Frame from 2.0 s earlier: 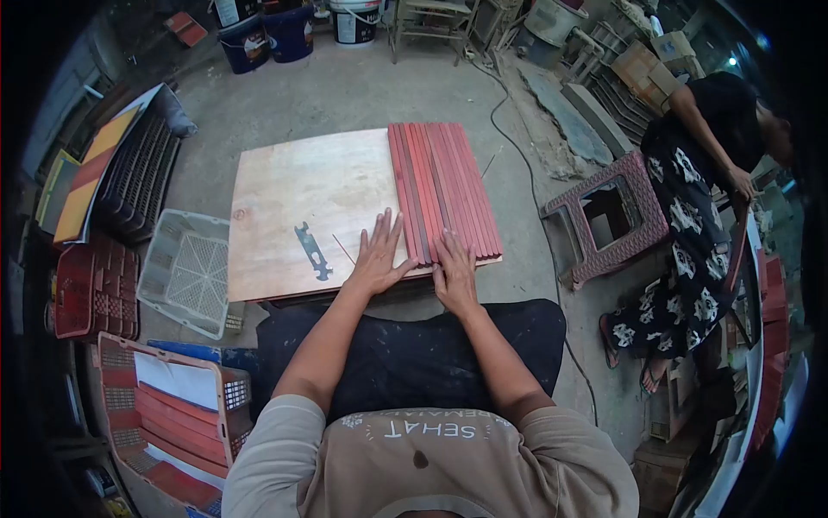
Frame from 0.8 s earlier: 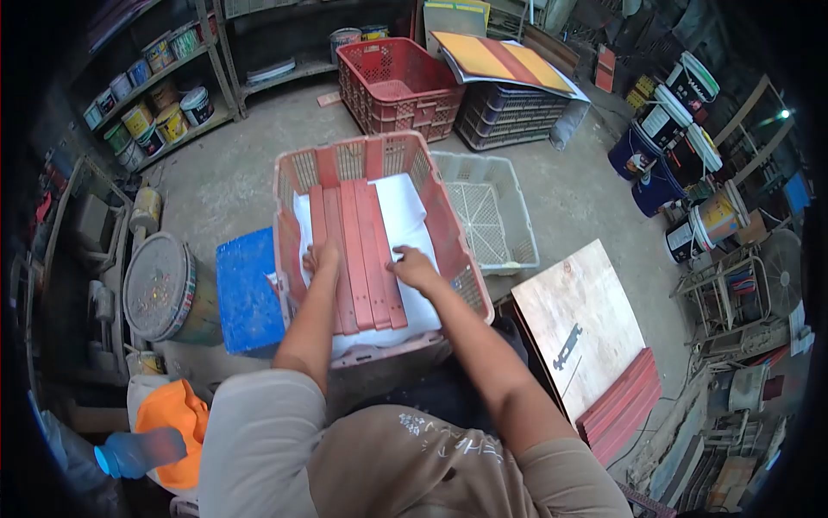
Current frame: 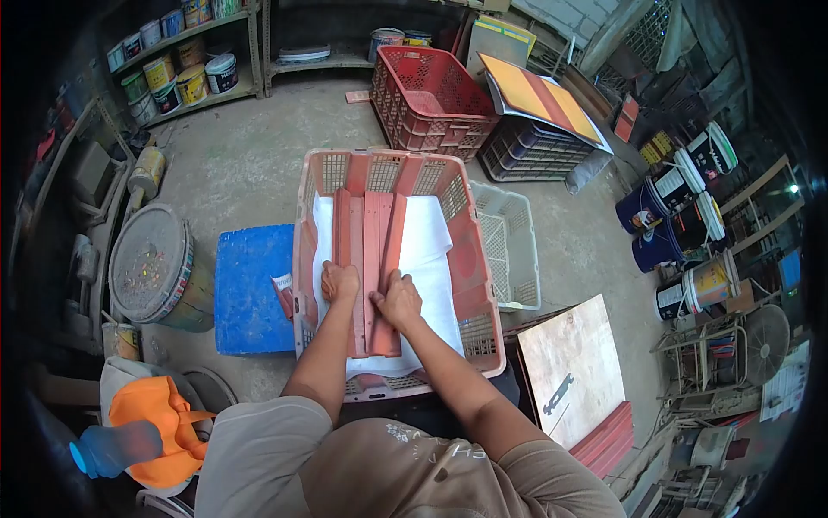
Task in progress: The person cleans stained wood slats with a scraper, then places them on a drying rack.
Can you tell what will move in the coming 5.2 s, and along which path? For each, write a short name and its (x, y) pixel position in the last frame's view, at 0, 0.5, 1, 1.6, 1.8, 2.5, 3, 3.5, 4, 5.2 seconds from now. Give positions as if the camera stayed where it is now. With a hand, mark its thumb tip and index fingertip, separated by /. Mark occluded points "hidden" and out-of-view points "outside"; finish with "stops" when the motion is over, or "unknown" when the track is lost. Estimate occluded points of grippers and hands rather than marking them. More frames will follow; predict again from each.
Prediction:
bundle of red wood slats: (369, 272) (371, 269) (385, 269) (386, 271) (389, 274) (466, 270) (601, 403) (597, 485) (597, 445) (596, 432)
left hand: (344, 270)/(331, 269) (356, 256)/(348, 257) (380, 257)/(372, 254) (372, 268)/(371, 265) (371, 269)/(374, 267) (462, 248)/(473, 255) (609, 375)/(615, 376) (554, 438)/(568, 419) (554, 419)/(566, 405) (559, 421)/(569, 402)
right hand: (376, 295)/(394, 282) (361, 283)/(372, 265) (381, 274)/(379, 275) (388, 279)/(401, 268) (387, 281)/(394, 277) (470, 298)/(474, 268) (602, 424)/(625, 395) (602, 487)/(613, 479) (594, 446)/(610, 443) (595, 434)/(597, 435)

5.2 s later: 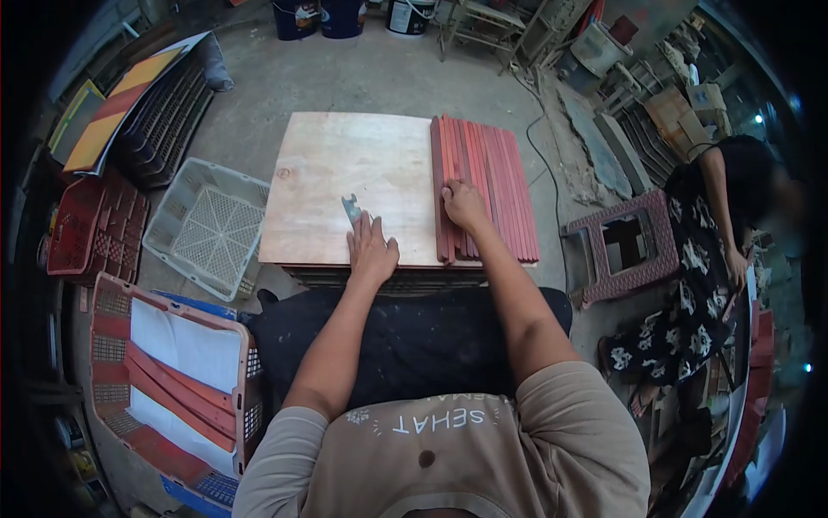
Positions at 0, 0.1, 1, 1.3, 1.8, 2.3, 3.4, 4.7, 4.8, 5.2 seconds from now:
flat metal wrench-shaped scraper: (353, 214) (353, 214) (353, 214) (353, 214) (353, 214) (353, 214) (353, 214) (356, 203) (364, 201) (490, 200)
thin red stick: (388, 234) (388, 234) (388, 234) (388, 234) (388, 234) (388, 234) (376, 222) (375, 199) (381, 195) (497, 191)
left hand: (392, 242)/(375, 217) (409, 250)/(395, 215) (454, 257)/(434, 207) (454, 256)/(434, 204) unknown
right hand: (444, 193)/(451, 189) (453, 214)/(454, 200) (431, 146)/(442, 128) (422, 126)/(441, 106) (424, 127)/(438, 114) (427, 127)/(438, 116) (394, 231)/(395, 231) (360, 219)/(363, 223) (381, 217)/(381, 215) (501, 210)/(503, 210)

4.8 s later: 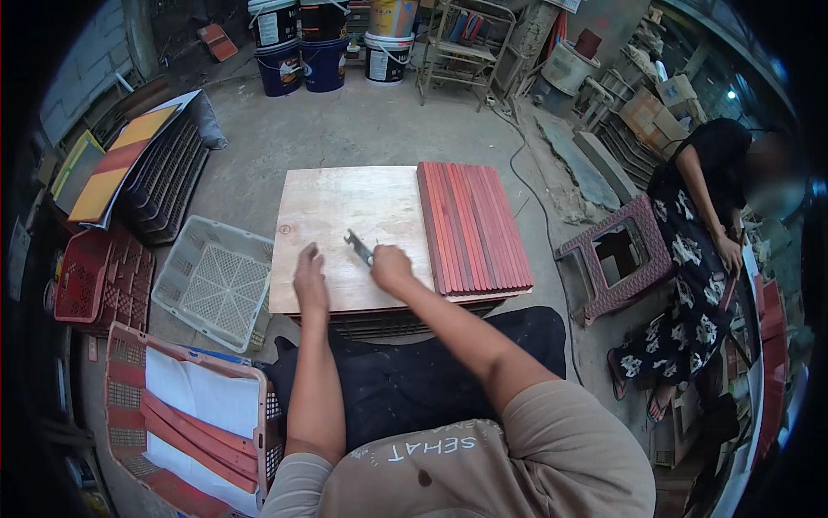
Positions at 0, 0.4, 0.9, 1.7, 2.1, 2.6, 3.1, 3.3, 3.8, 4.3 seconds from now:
flat metal wrench-shaped scraper: (362, 250) (479, 236) (477, 244) (482, 251) stops
thin red stick: (378, 243) (484, 226) (486, 232) (492, 242) stops
red wood slat: hidden hidden hidden (417, 230) (414, 227) (414, 231) (400, 239) (403, 239) (403, 235) (390, 239)
left hand: (320, 256)/(315, 244) (436, 305)/(429, 264) (443, 300)/(440, 257) (397, 271)/(392, 267) (404, 268)/(410, 269) (393, 263)/(410, 267) (386, 262)/(399, 266) (401, 268)/(401, 261) (413, 282)/(412, 261) (392, 275)/(392, 256)
right hand: (379, 264)/(379, 262) (490, 243)/(492, 243) (495, 247)/(495, 241) (415, 269)/(423, 262) (411, 240)/(417, 238) (407, 255)/(418, 244) (399, 278)/(412, 268) (405, 286)/(411, 275) (434, 277)/(441, 258) (421, 281)/(424, 270)

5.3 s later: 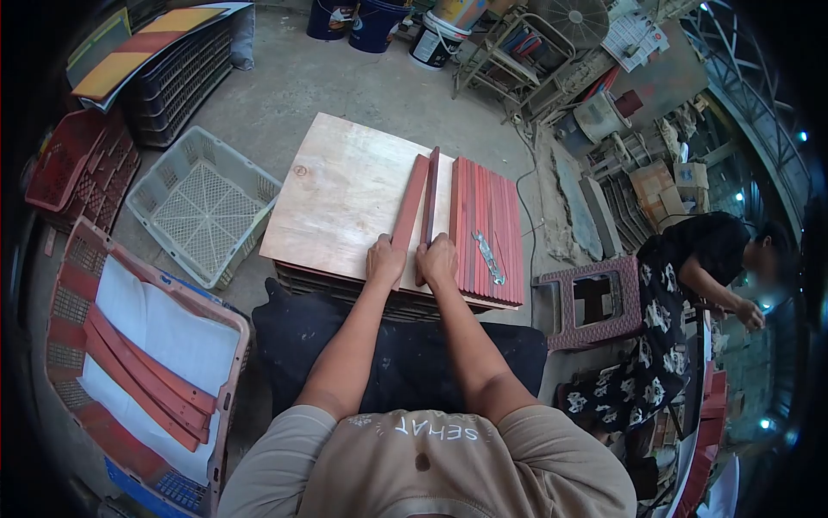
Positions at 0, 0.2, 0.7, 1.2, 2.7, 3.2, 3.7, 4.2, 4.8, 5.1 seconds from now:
red wood slat: (408, 218) (411, 219) (420, 214) (434, 216) (440, 218) stops
red wood slat: (430, 214) (432, 213) (449, 220) (450, 220) (452, 220) (452, 220) (452, 220) (452, 220) hidden hidden
left hand: (394, 247)/(390, 239) (401, 250)/(394, 241) (415, 257)/(407, 241) (432, 259)/(426, 240) (438, 263)/(435, 261) (439, 267)/(438, 264) (440, 269)/(437, 264) (444, 289)/(445, 244) (445, 289)/(447, 240) (441, 296)/(445, 248)
right hand: (426, 243)/(438, 245) (427, 238)/(437, 238) (448, 244)/(456, 245) (453, 245)/(462, 247) (458, 291)/(469, 275) (459, 292)/(471, 275) (464, 293)/(471, 278) (470, 261)/(473, 252) (446, 200)/(460, 181) (445, 218)/(455, 200)

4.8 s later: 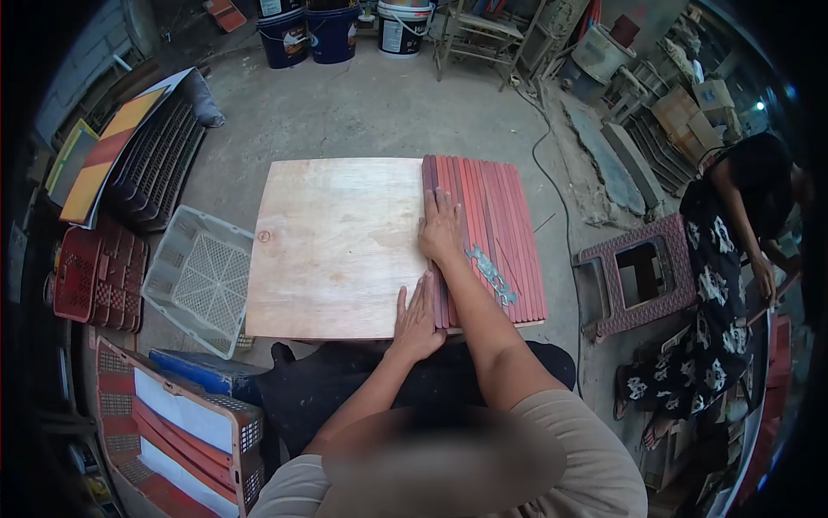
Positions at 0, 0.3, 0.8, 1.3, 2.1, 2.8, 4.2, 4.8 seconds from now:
bundle of red wood slats: (181, 444) (181, 444) (181, 444) (192, 436) (174, 459) (152, 397) (287, 275) (278, 278)
left hand: (439, 330)/(427, 275) (433, 342)/(423, 289) (165, 432)/(147, 425) (191, 450)/(199, 456) (175, 464)/(178, 451) (157, 423)/(160, 397) (291, 274)/(297, 271) (283, 278)/(289, 276)
right hand: (424, 220)/(435, 192) (426, 242)/(434, 217) (319, 345)/(309, 319) (210, 443)/(207, 425) (186, 476)/(185, 453) (215, 444)/(197, 388) (383, 271)/(393, 263) (353, 278)/(366, 271)

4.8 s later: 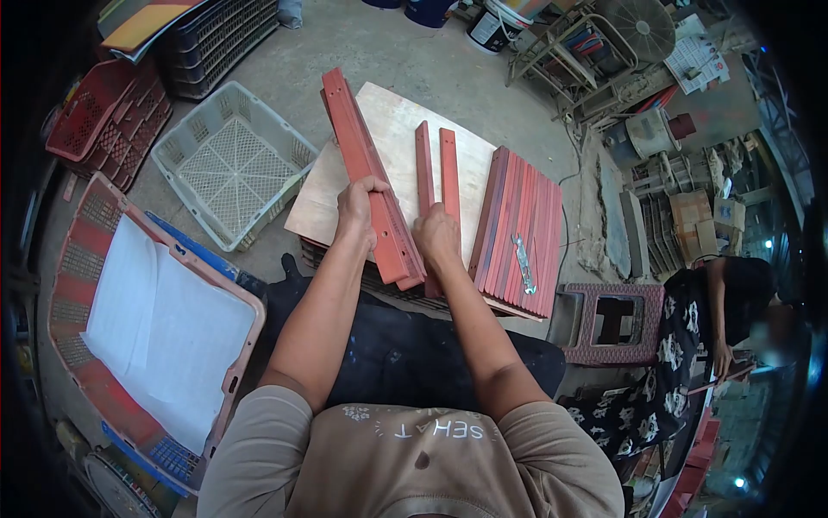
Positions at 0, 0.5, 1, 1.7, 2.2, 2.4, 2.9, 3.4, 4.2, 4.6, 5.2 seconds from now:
bundle of red wood slats: (371, 184) (366, 184) (371, 181) (378, 182) (393, 180) (391, 180) (378, 178) (390, 172) (397, 180) (434, 199) (468, 199)
red wood slat: (427, 205) (442, 209) (453, 196) stops
red wood slat: (450, 201) (454, 205) (454, 202) (457, 200) (475, 192) stops
red wood slat: hidden hidden hidden hidden (403, 180) (411, 178) (463, 199) (464, 198) (464, 198) (464, 198) hidden
red wood slat: hidden hidden hidden hidden hidden hidden hidden hidden (424, 173) (429, 196) (467, 197)
left hand: (381, 185)/(385, 187) (381, 184)/(383, 186) (384, 185)/(386, 187) (387, 187)/(389, 189) (397, 198)/(395, 191) (402, 199)/(398, 186) (396, 195)/(391, 184) (405, 194)/(398, 183) (384, 175)/(406, 180) (428, 198)/(435, 196) (465, 212)/(448, 206)
right hand: (425, 216)/(436, 215) (461, 208)/(468, 200) (455, 212)/(470, 201) (450, 216)/(467, 199) (402, 226)/(411, 202) (413, 230)/(424, 205) (452, 231)/(471, 220) (423, 221)/(437, 197) (428, 239)/(434, 210) (420, 244)/(448, 202) (460, 217)/(479, 196)

